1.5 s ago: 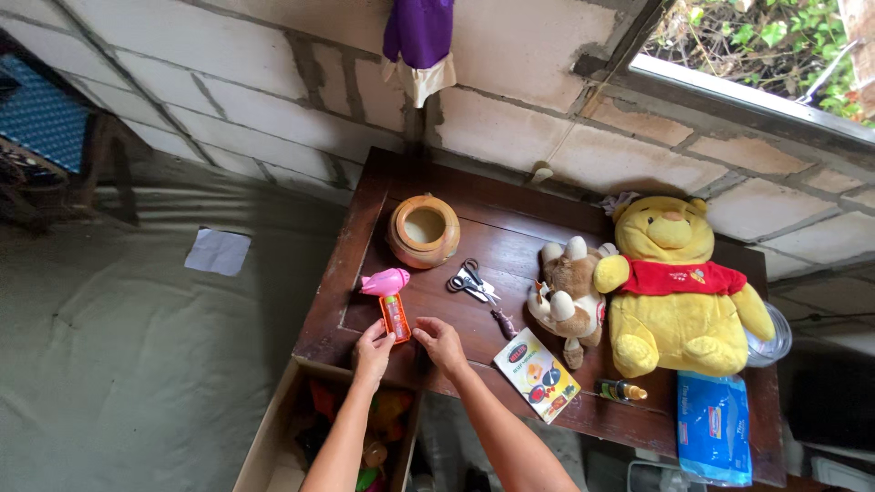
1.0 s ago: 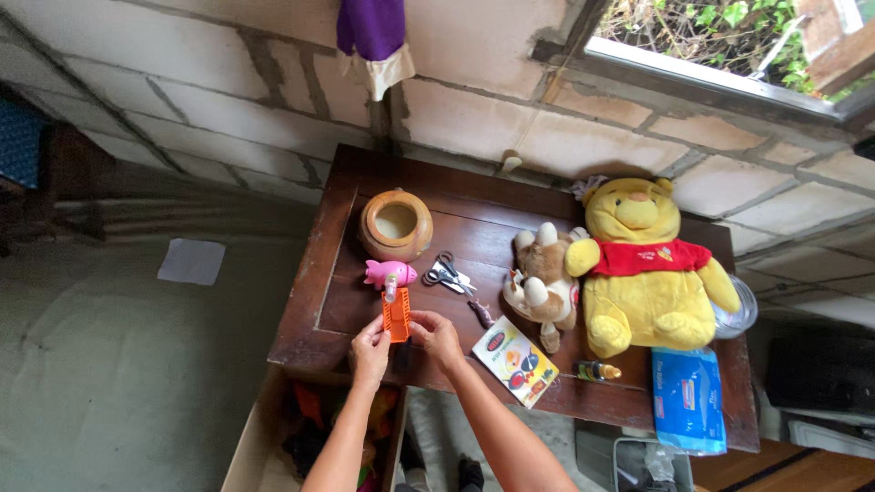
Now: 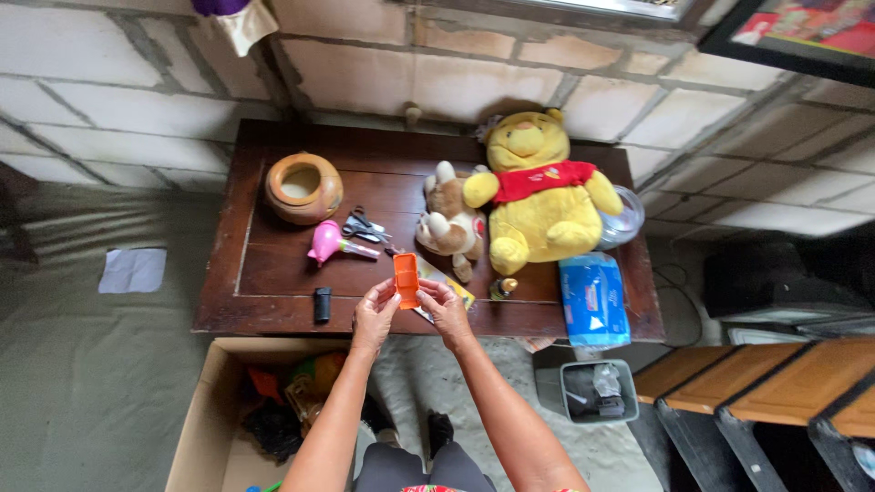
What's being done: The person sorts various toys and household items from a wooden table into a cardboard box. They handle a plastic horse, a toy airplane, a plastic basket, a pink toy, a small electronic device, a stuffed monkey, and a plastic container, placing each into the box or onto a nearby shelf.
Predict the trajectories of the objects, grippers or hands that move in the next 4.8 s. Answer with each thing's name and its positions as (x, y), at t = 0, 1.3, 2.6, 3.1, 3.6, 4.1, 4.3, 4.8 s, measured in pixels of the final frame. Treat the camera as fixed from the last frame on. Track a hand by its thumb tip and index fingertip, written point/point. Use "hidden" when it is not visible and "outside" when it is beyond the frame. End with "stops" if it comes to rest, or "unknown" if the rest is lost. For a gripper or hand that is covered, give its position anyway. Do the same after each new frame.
small orange plastic basket: (406, 280) (462, 284) (519, 251) (524, 236) (467, 242) (395, 247) (384, 250) (369, 257)
left hand: (398, 295)/(394, 279) (451, 301)/(448, 284) (511, 270)/(511, 241) (509, 245)/(512, 231) (463, 255)/(453, 233) (393, 261)/(383, 243) (382, 261)/(371, 245) (369, 266)/(357, 252)
right hand: (418, 292)/(416, 281) (477, 299)/(473, 288) (530, 263)/(527, 255) (536, 245)/(533, 233) (480, 249)/(476, 238) (408, 253)/(406, 245) (398, 252)/(396, 249) (396, 267)/(401, 251)

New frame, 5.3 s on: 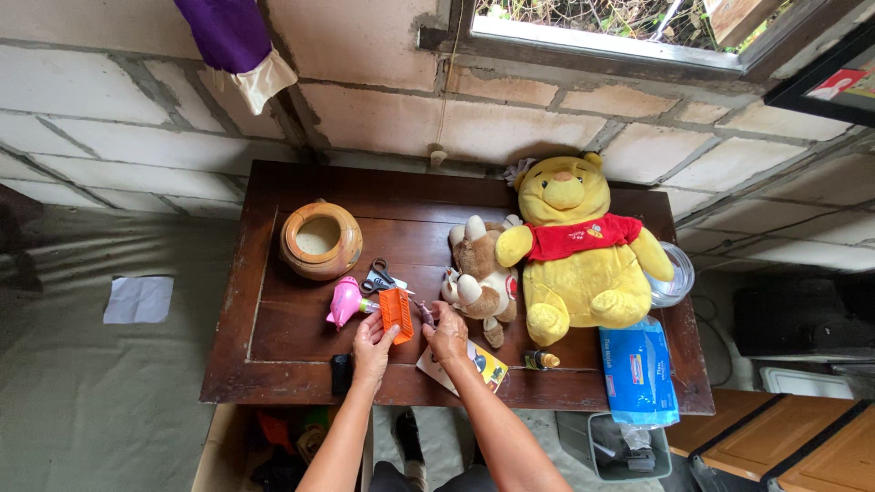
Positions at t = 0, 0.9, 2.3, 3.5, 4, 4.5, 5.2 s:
small orange plastic basket: (396, 316) (397, 302) (402, 362) (317, 468) outside stops
small dark purple toy figure: (425, 313) (414, 292) (420, 406) outside hidden hidden hidden
left hand: (397, 327)/(383, 310) (399, 318)/(384, 302) (411, 420)/(402, 398) outside outside outside (388, 426)/(386, 410)
right hand: (425, 325)/(435, 304) (415, 305)/(418, 298) (428, 402)/(426, 391) outside outside outside/(365, 476) (429, 398)/(423, 387)

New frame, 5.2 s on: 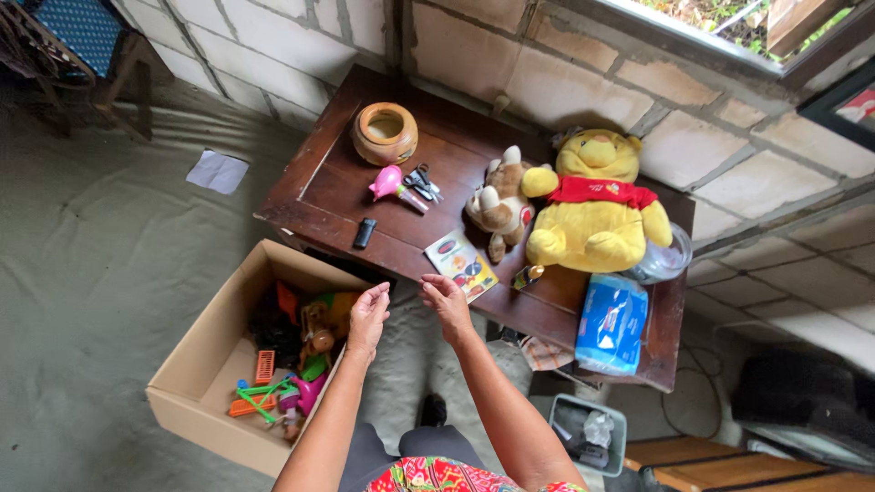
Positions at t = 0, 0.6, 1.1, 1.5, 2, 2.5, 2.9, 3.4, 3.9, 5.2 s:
pink toy with clear handle: (390, 182) (390, 182) (390, 182) (387, 187) (386, 188) (393, 196) (399, 200) (408, 216) (401, 246) (327, 310)
left hand: (387, 294)/(388, 286) (394, 270)/(393, 262) (380, 232)/(371, 224) (377, 216)/(362, 208) (379, 210)/(370, 205) (382, 212)/(373, 208) (386, 214)/(379, 210) (400, 232)/(390, 225) (383, 260)/(379, 253) (285, 329)/(283, 319)
right hand: (426, 285)/(424, 278) (438, 256)/(436, 252) (425, 226)/(423, 221) (422, 221)/(422, 216) (415, 223)/(420, 217) (408, 227)/(411, 219) (416, 226)/(417, 222) (425, 246)/(426, 237) (427, 272)/(421, 263) (352, 331)/(351, 325)

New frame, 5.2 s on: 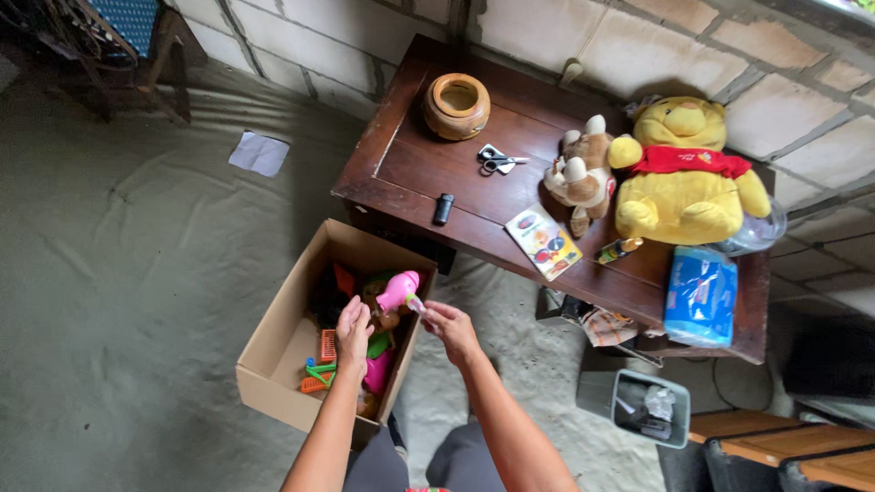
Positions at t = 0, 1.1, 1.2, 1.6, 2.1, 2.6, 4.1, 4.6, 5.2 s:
black-handled scissors: (498, 161) (498, 161) (498, 161) (498, 161) (498, 161) (498, 161) (497, 161) (499, 157) (519, 137)
left hand: (364, 308)/(357, 298) (357, 326)/(357, 315) (361, 324)/(361, 312) (401, 304)/(399, 292) (464, 280)/(461, 270) (486, 253)/(481, 245) (466, 164)/(459, 165) (471, 168)/(468, 172) (476, 158)/(470, 163)
right hand: (429, 311)/(425, 305) (415, 326)/(414, 316) (419, 325)/(418, 315) (453, 310)/(451, 299) (516, 281)/(512, 272) (541, 255)/(537, 246) (503, 176)/(507, 164) (497, 182)/(500, 172) (509, 173)/(514, 173)

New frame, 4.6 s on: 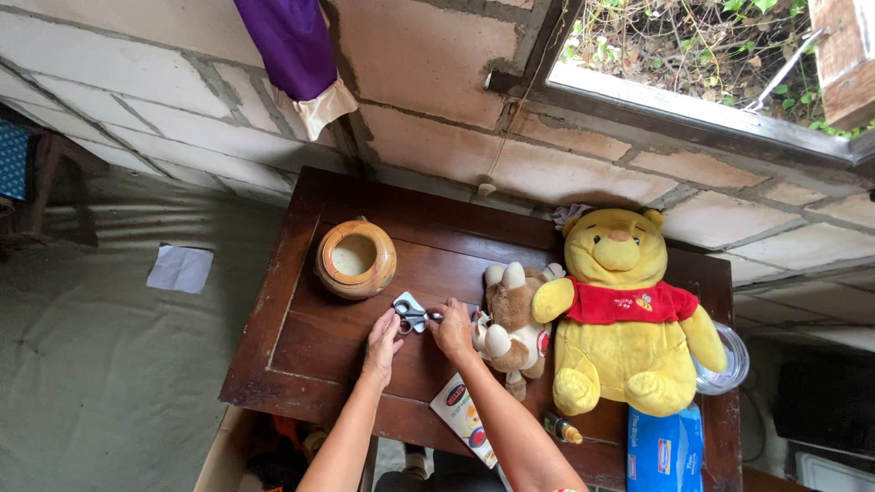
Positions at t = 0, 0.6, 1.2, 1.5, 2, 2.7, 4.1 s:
black-handled scissors: (418, 317) (439, 285) stops
small gray remote control: (409, 309) (409, 309) (415, 312) (417, 320) (411, 337) (414, 356) (385, 473)
left hand: (394, 317)/(395, 310) (396, 310)/(395, 302) (401, 313)/(402, 306) (403, 319)/(406, 317) (409, 330)/(412, 323) (404, 345)/(404, 339) (375, 470)/(373, 451)
right hand: (428, 323)/(430, 310) (441, 305)/(448, 300) (427, 323)/(429, 313) (428, 327)/(428, 320) (420, 335)/(421, 330) (425, 349)/(426, 347) (396, 443)/(394, 432)

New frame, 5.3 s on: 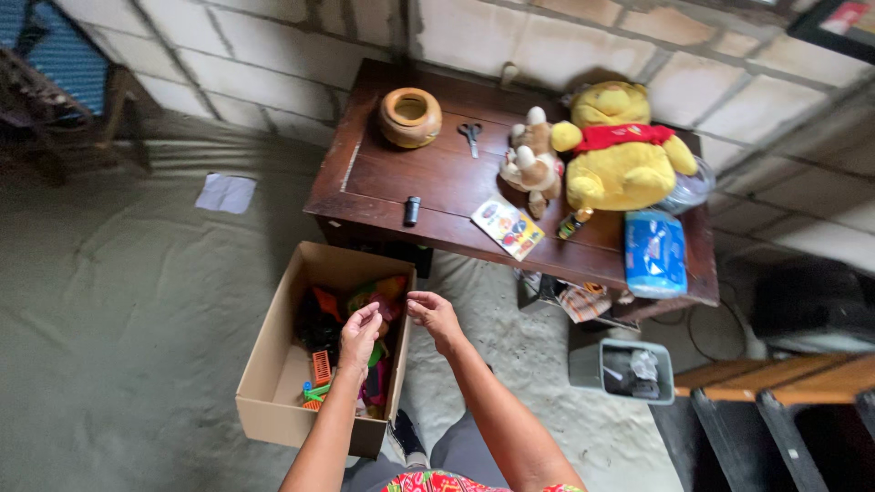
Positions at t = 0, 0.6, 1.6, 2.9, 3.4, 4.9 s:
brown and white stuffed animal: (533, 160) (533, 160) (533, 160) (530, 160) (528, 148) (548, 121)
left hand: (378, 316)/(377, 305) (418, 304)/(417, 292) (512, 250)/(509, 240) (516, 180)/(500, 170) (509, 170)/(502, 165) (612, 162)/(613, 148)
right hand: (411, 303)/(409, 296) (456, 293)/(454, 286) (551, 237)/(547, 233) (547, 167)/(547, 173) (539, 159)/(535, 165) (668, 178)/(671, 176)

